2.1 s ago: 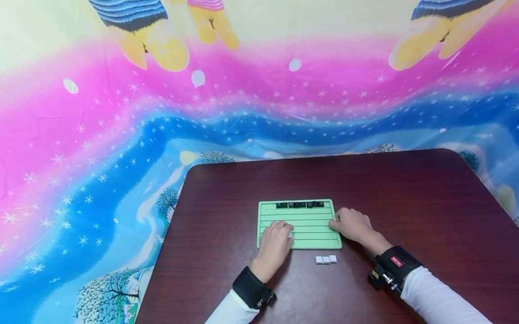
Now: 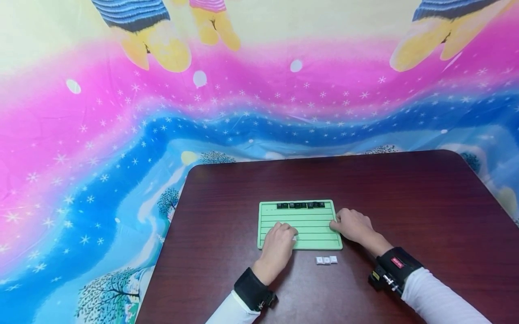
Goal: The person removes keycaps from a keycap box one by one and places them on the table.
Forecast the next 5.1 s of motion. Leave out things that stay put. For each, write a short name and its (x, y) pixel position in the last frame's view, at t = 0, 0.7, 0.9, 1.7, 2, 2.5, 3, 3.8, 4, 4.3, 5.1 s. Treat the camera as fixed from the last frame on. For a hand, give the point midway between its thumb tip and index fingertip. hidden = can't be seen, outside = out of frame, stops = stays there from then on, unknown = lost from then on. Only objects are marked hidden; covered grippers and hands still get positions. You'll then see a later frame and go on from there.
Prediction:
white keycap: (295, 238) (297, 242) (299, 244) (304, 251) (306, 253) (310, 256) (312, 259) stops
left hand: (299, 237) (302, 242) (304, 244) (309, 252) (311, 254) (316, 257) (318, 260) stops

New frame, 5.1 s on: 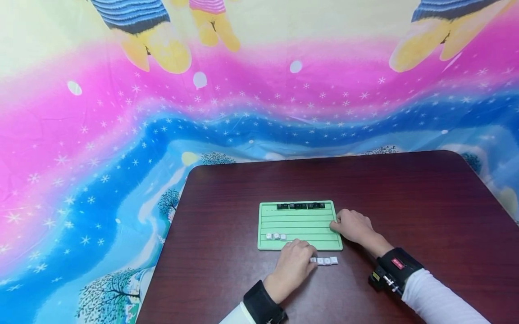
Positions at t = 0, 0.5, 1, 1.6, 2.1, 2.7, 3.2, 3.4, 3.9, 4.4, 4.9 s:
left hand: (320, 260) (314, 255) (310, 252) (305, 246) (299, 241) (294, 238) stops

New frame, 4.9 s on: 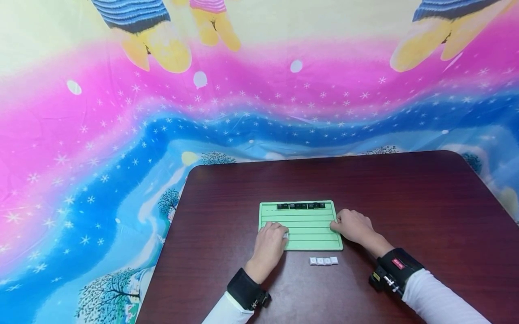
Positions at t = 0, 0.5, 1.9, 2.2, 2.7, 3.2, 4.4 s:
white keycap: (286, 236) (288, 238) (297, 249) (298, 251) (299, 255) (303, 260) (307, 261)
left hand: (291, 235) (293, 238) (302, 249) (303, 251) (305, 256) (309, 260) (313, 263)

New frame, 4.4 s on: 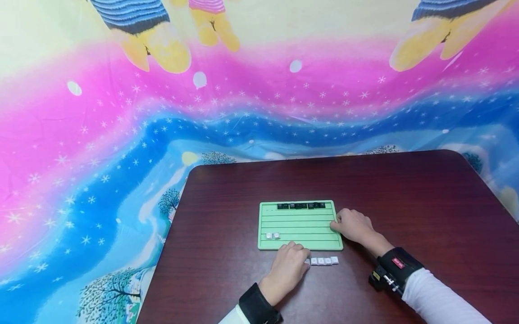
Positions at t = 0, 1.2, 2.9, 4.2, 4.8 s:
left hand: (313, 262) (313, 263) (300, 244) (290, 235) (288, 236)

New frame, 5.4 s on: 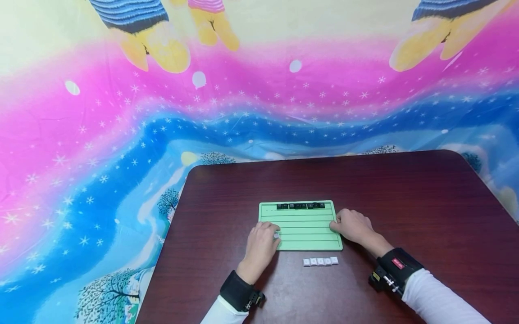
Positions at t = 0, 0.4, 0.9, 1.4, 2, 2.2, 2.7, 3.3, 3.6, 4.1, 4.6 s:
white keycap: (277, 235) (276, 236) (277, 236) (276, 236) (279, 236) (280, 237) (282, 238) (285, 242) (288, 245) (290, 250) (294, 256)
left hand: (283, 235) (282, 236) (281, 236) (281, 236) (284, 236) (285, 237) (287, 239) (290, 243) (292, 246) (295, 252) (299, 257)

